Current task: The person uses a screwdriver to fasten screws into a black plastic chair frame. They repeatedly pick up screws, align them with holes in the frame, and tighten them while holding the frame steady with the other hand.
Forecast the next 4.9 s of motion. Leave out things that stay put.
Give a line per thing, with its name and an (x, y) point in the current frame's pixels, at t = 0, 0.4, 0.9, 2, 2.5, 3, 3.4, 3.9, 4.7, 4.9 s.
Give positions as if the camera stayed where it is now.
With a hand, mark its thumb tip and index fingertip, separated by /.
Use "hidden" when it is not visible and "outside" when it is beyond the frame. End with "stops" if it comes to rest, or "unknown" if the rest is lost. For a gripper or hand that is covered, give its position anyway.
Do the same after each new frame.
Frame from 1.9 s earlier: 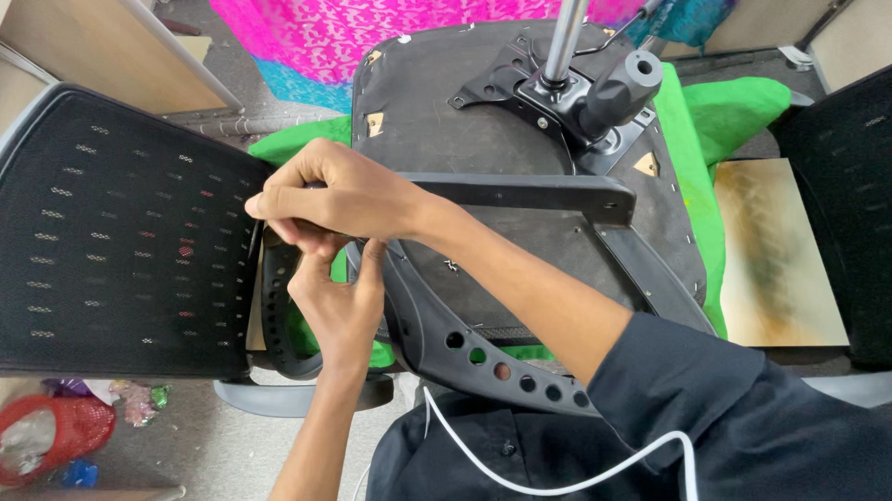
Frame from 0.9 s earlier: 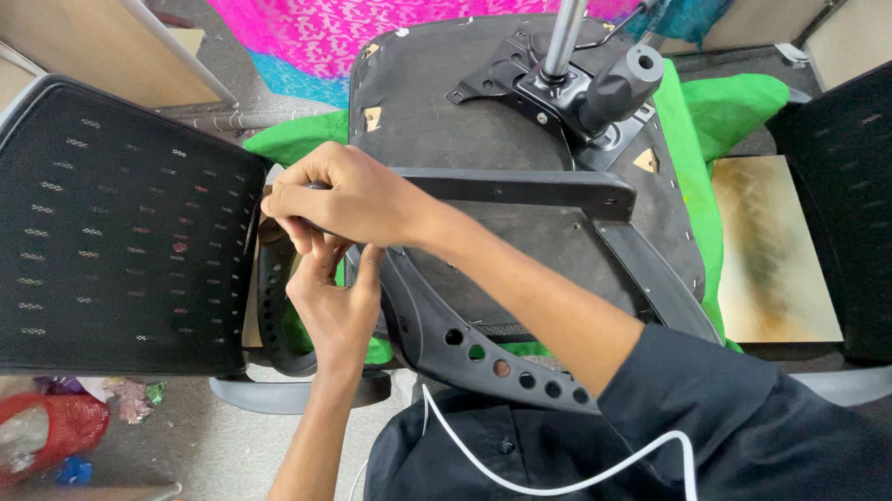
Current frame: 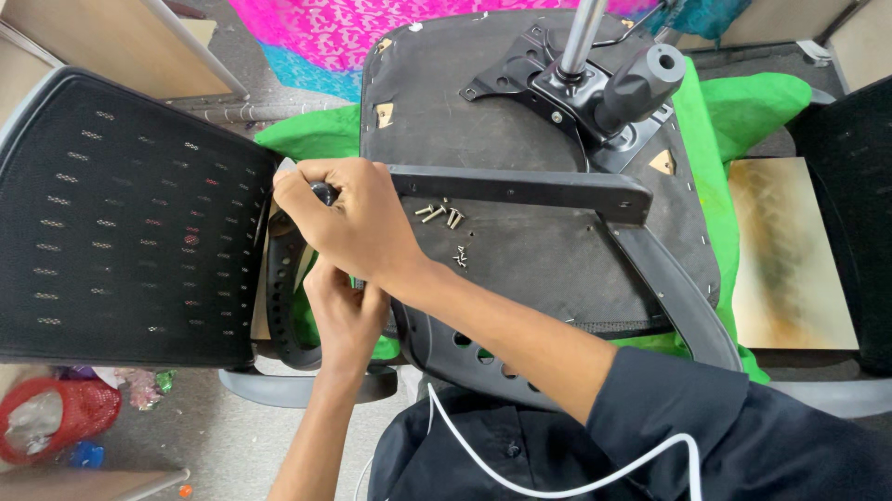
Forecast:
black-handled screwdriver: (325, 196) (353, 229) (331, 194) (339, 203) (364, 190) (338, 220) (351, 222) (348, 193) (350, 219) (343, 218)
left hand: (379, 258)/(370, 246) (384, 242)/(372, 237) (372, 263)/(371, 249) (382, 238)/(378, 232) (388, 255)/(364, 221) (379, 250)/(368, 235) (377, 244)/(372, 237) (376, 259)/(359, 234) (384, 245)/(372, 226) (383, 245)/(373, 236)
right hand: (281, 177)/(295, 204) (280, 222)/(340, 235) (296, 185)/(310, 209) (311, 162)/(324, 201) (331, 156)/(333, 200) (305, 180)/(304, 218) (274, 199)/(330, 245) (310, 169)/(320, 215) (289, 180)/(315, 229) (280, 174)/(333, 230)

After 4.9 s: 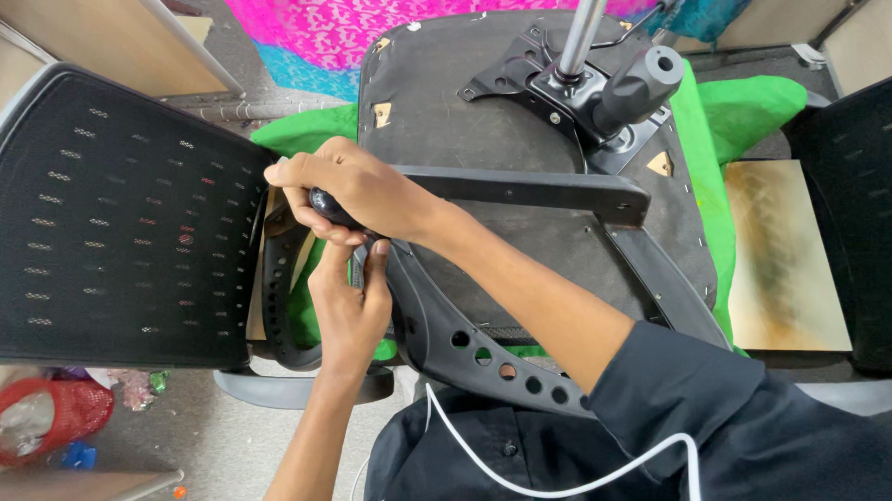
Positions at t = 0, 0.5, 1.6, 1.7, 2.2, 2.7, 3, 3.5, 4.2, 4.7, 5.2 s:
black-handled screwdriver: (340, 214) (317, 209) (453, 195) (485, 194) (617, 219) (627, 242) (661, 238) (685, 244) (649, 240) (639, 242) (634, 243)
black plastic armrest frame: (435, 323) (435, 327) (447, 319) (448, 320) (459, 316) stops
left hand: (380, 243)/(370, 233) (370, 259)/(367, 239) (412, 232)/(411, 207) (422, 234)/(422, 210) (454, 264)/(459, 247) (466, 252)/(464, 246) (470, 254)/(468, 245) (475, 252)/(476, 246) (468, 252)/(469, 247) (466, 248)/(471, 242) (473, 250)/(474, 247)
right hand: (276, 170)/(330, 227) (302, 172)/(316, 220) (431, 200)/(445, 165) (474, 184)/(489, 155) (649, 189)/(650, 183) (676, 216)/(665, 216) (714, 212)/(711, 203) (737, 222)/(742, 211) (690, 221)/(694, 206) (679, 221)/(683, 205) (676, 221)/(678, 208)

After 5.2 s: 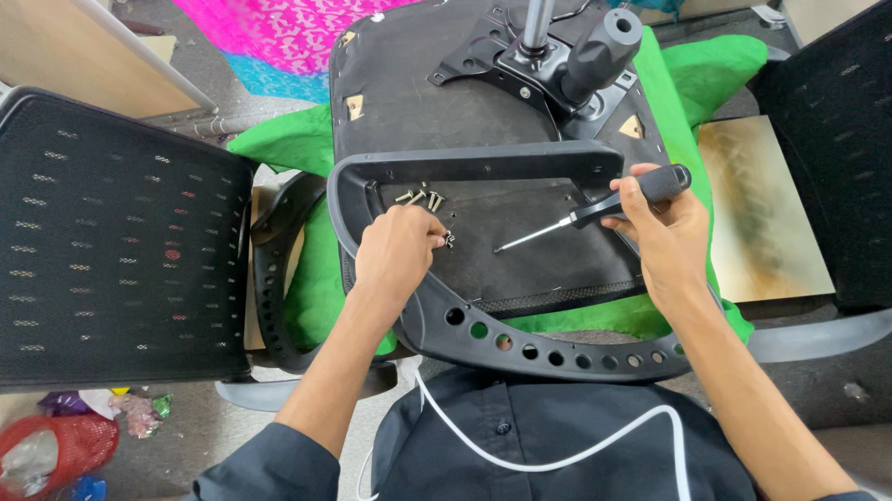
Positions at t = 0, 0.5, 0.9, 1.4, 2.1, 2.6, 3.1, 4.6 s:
black-handled screwdriver: (592, 212) (591, 209) (590, 208) (588, 209) (590, 208) (588, 205) (576, 197) (570, 189)
left hand: (440, 236)/(441, 233) (440, 239)/(439, 231) (447, 238)/(446, 235) (447, 243)/(443, 240) (443, 238)/(439, 236) (428, 238)/(430, 236) (427, 245)/(428, 220) (446, 213)/(445, 209)
right hand: (628, 184)/(631, 173) (626, 184)/(629, 173) (626, 183)/(631, 171) (625, 182)/(627, 172) (626, 183)/(629, 173) (625, 181)/(627, 173) (622, 169)/(617, 166) (618, 179)/(633, 138)

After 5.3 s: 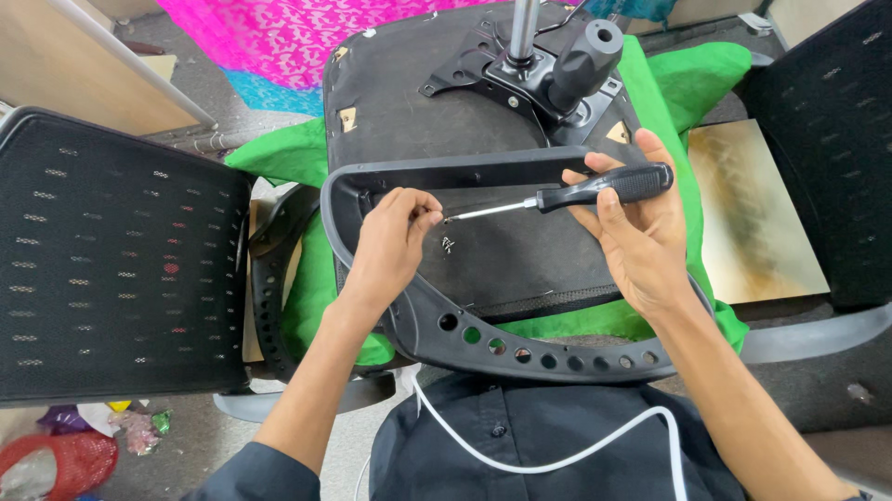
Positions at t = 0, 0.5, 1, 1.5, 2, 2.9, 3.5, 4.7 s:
black-handled screwdriver: (560, 198) (594, 186) (604, 182) (611, 168) (617, 156) (603, 155) (596, 162) (592, 164)
black plastic armrest frame: (424, 306) (412, 291) (417, 297) (418, 297) (366, 246) (324, 217) (334, 212) (334, 209)
small metal screw: (446, 220) (480, 203) (485, 198) (486, 184) (487, 172) (514, 258) (535, 263) (543, 263)
left hand: (436, 216)/(432, 211) (507, 350)/(487, 315) (492, 384)/(515, 329) (492, 388)/(542, 338) (431, 336)/(477, 290) (485, 294)/(486, 258) (508, 277)/(504, 280) (508, 272)/(505, 277)
right hand: (605, 196)/(638, 135) (648, 179)/(665, 142) (654, 175)/(675, 139) (664, 163)/(687, 124) (676, 146)/(701, 110) (623, 102)/(637, 76) (595, 117)/(615, 72) (585, 138)/(608, 101)

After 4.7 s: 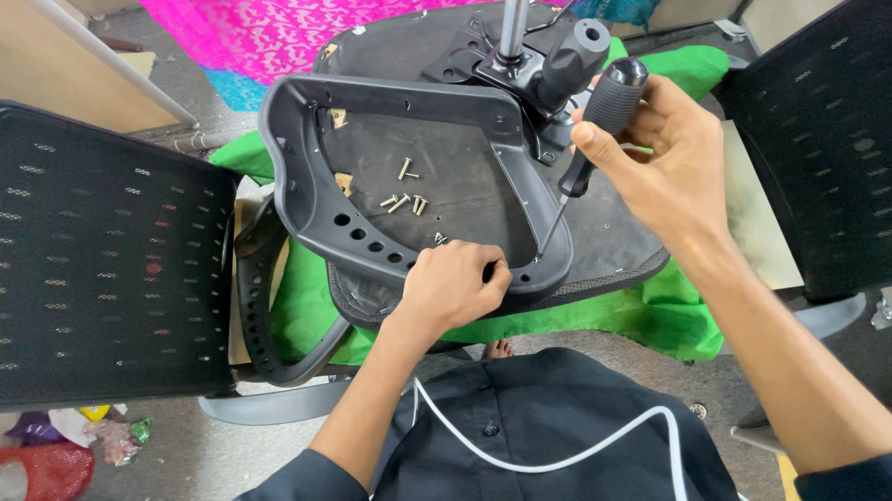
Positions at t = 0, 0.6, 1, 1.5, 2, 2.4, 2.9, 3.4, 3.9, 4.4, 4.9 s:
black-handled screwdriver: (585, 159) (577, 156) (584, 155) (587, 136) (475, 156) (447, 165) (437, 170) (414, 166) (407, 172) stops
black plastic armrest frame: (325, 206) (322, 208) (324, 208) (319, 210) (312, 213) (306, 214) (307, 215) stops
small metal screw: (538, 257) (533, 262) (537, 259) (507, 246) (425, 257) (415, 266) stops
left hand: (501, 268)/(498, 274) (520, 266)/(525, 265) (522, 265)/(524, 264) (425, 241)/(440, 224) (403, 265)/(412, 263) (403, 268)/(409, 266) (402, 270)/(409, 266) (414, 264)/(416, 266) (414, 261)/(417, 260) stops
right hand: (578, 133)/(600, 97) (572, 178)/(576, 84) (576, 172)/(595, 82) (577, 146)/(605, 59) (467, 170)/(486, 86) (436, 181)/(449, 105) (425, 185)/(443, 110) (402, 184)/(400, 116) (379, 208)/(395, 163) (403, 208)/(402, 165) (388, 210)/(394, 165)

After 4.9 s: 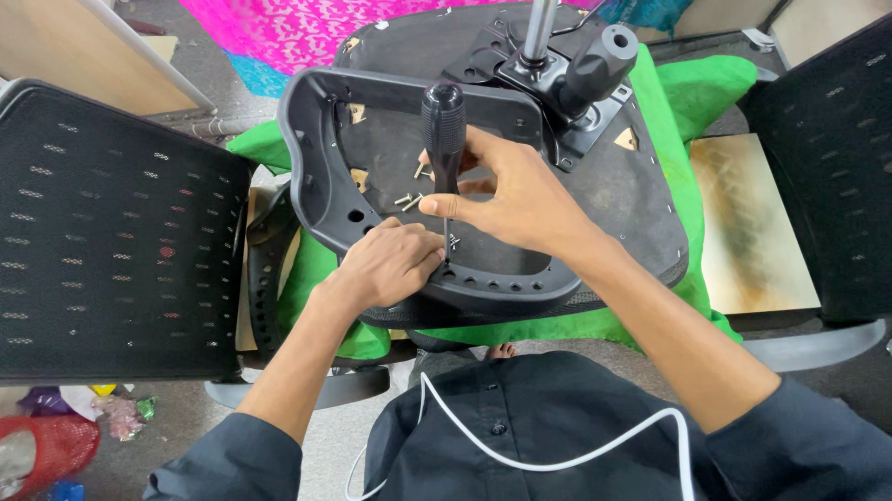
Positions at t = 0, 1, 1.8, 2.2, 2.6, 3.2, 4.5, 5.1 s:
right hand: (422, 207)/(430, 162) (430, 206)/(437, 163) (423, 212)/(431, 162) (434, 210)/(426, 178) (426, 210)/(445, 181) (432, 213)/(449, 191) (433, 210)/(431, 172) (415, 217)/(438, 189)

